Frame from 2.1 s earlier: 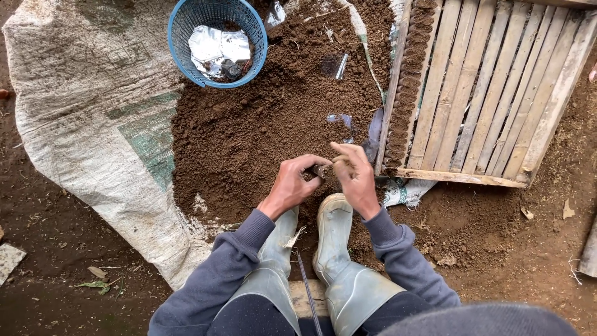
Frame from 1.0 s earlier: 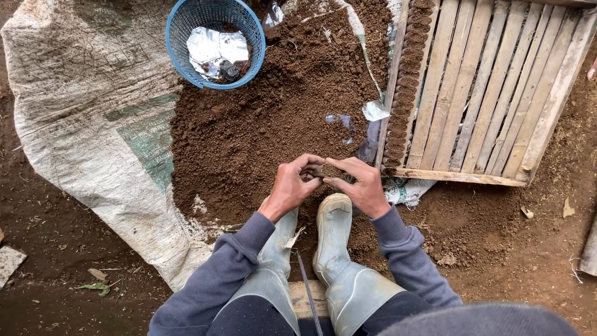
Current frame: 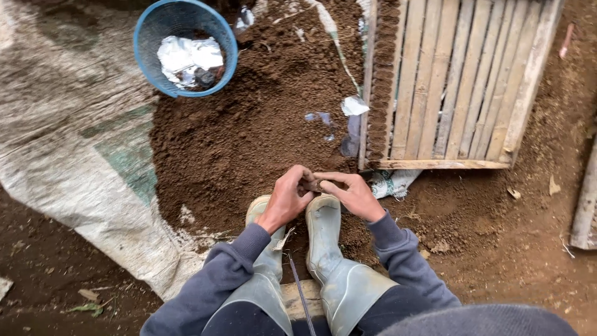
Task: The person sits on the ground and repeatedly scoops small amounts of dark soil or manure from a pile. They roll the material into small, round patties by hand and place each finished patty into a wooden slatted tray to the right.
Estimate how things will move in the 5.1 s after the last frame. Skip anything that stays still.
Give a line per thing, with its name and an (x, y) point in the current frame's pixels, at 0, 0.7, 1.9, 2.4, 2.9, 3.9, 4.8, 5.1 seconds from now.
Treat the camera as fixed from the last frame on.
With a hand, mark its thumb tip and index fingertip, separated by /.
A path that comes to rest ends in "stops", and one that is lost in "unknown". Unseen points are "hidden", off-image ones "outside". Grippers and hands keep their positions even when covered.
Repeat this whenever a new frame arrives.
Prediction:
small soil-filled plastic sleeve: (315, 185) (392, 159) (389, 162) stops
left hand: (312, 193)/(314, 180) (312, 220)/(315, 204) (309, 219)/(311, 207) (308, 219)/(312, 206) (309, 219)/(312, 207) (307, 218)/(314, 201) outside (277, 247)/(254, 217)
right hand: (321, 182)/(315, 174) (390, 156)/(388, 150) (386, 163)/(382, 156) (390, 160)/(385, 155) (385, 168)/(386, 155) (391, 162)/(387, 154) (346, 201)/(348, 199) (363, 189)/(361, 186)

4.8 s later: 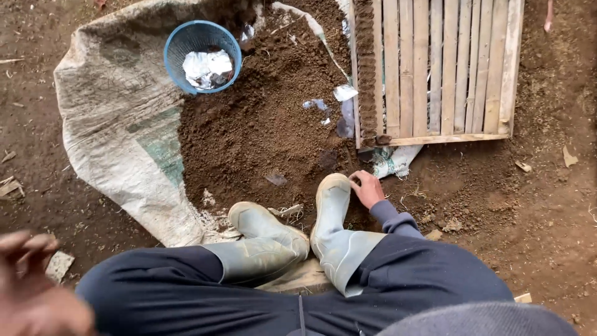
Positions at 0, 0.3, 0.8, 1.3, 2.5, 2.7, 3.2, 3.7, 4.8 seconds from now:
small clear plastic sleeve: hidden (355, 165) (338, 181) hidden (306, 149) (308, 146) (306, 128) (306, 123) (306, 120)
left hand: (17, 312)/(15, 241) (273, 189)/(256, 169) (293, 154)/(280, 139) (275, 107)/(254, 89) (307, 140)/(307, 131) (304, 134)/(299, 124) (306, 130)/(308, 124) (296, 130)/(299, 127) (298, 128)/(299, 127)
right hand: (349, 181)/(351, 180) (358, 161)/(357, 160) (340, 178)/(341, 178) (291, 183)/(292, 177) (307, 156)/(309, 135) (311, 137)/(308, 132) (308, 117)/(302, 114) (315, 117)/(310, 118) (317, 121)/(318, 119)

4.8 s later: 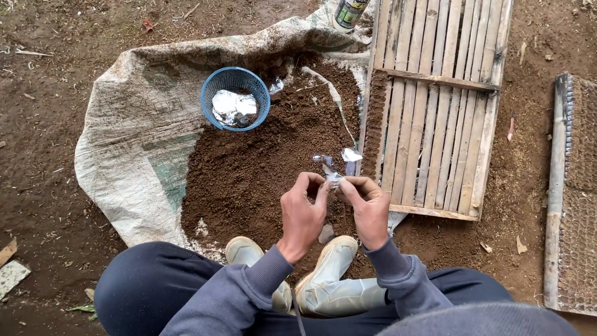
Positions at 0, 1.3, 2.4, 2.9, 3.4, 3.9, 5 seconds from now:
small clear plastic sleeve: (333, 177) (323, 183) (240, 137) (250, 143) (259, 146) (281, 162) (290, 183)
left hand: (327, 184)/(327, 183) (321, 187)/(317, 181) (240, 149)/(231, 135) (245, 150)/(239, 141) (245, 145)/(245, 146) (270, 159)/(284, 163) (283, 177)/(281, 192)
right hand: (342, 180)/(341, 178) (328, 185)/(327, 190) (251, 181)/(263, 154) (273, 170)/(273, 176) (290, 163)/(288, 158) (275, 198)/(273, 189) (295, 183)/(295, 183)

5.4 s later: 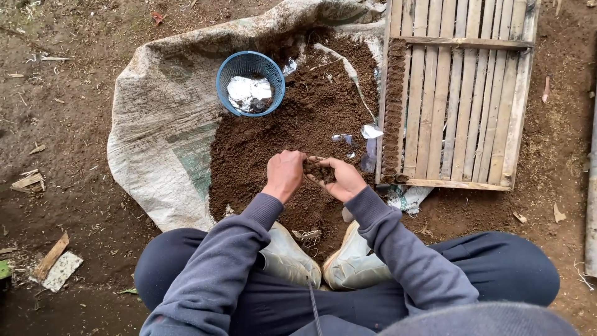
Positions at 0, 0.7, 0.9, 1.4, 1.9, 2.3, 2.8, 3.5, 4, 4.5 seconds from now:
small clear plastic sleeve: (307, 164) (309, 166) (312, 166) (312, 164) (310, 161) (316, 164) (296, 130) (304, 145) (311, 161) (316, 165)
left hand: (300, 159)/(302, 174) (306, 160)/(305, 174) (303, 163)/(305, 176) (307, 162)/(304, 175) (302, 163)/(309, 167) (308, 163)/(311, 175) (289, 135)/(297, 123) (299, 154)/(307, 146) (301, 160)/(308, 165) (307, 164)/(311, 171)
right hand: (321, 162)/(312, 160) (306, 167)/(311, 158) (314, 167)/(315, 162) (315, 163)/(315, 159) (316, 164)/(320, 152) (316, 164)/(318, 167) (299, 192)/(327, 171) (301, 187)/(301, 182) (333, 163)/(319, 153) (313, 167)/(319, 164)

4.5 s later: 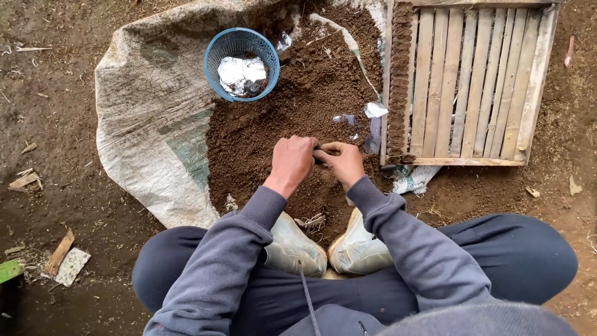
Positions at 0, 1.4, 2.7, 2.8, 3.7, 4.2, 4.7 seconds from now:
small clear plastic sleeve: (317, 151) (327, 158) (326, 158) (326, 156) (322, 151) (300, 139) (239, 130)
left hand: (307, 150)/(312, 158) (316, 140)/(334, 152) (321, 144)/(330, 153) (318, 144)/(328, 154) (307, 135)/(326, 145) (280, 120)/(305, 132) (220, 120)/(247, 131)
right hand: (314, 153)/(320, 149) (333, 150)/(331, 145) (327, 145)/(321, 145) (329, 143)/(323, 141) (328, 145)/(332, 144) (332, 127)/(331, 126) (290, 164)/(299, 137)

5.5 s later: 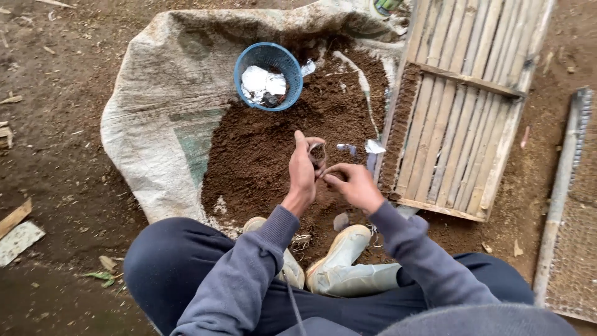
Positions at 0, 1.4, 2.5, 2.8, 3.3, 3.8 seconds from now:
small clear plastic sleeve: (317, 155) (332, 172) (336, 171) (335, 170) (322, 158) (291, 141)
left hand: (295, 133)/(323, 144) (323, 153)/(340, 169) (324, 150)/(341, 169) (320, 148)/(341, 166) (311, 131)/(328, 149) (271, 117)/(296, 127)
right hand: (320, 179)/(322, 172) (354, 171)/(342, 159) (350, 167)/(343, 163) (344, 174)/(340, 171) (342, 165)/(340, 166) (296, 192)/(289, 176)

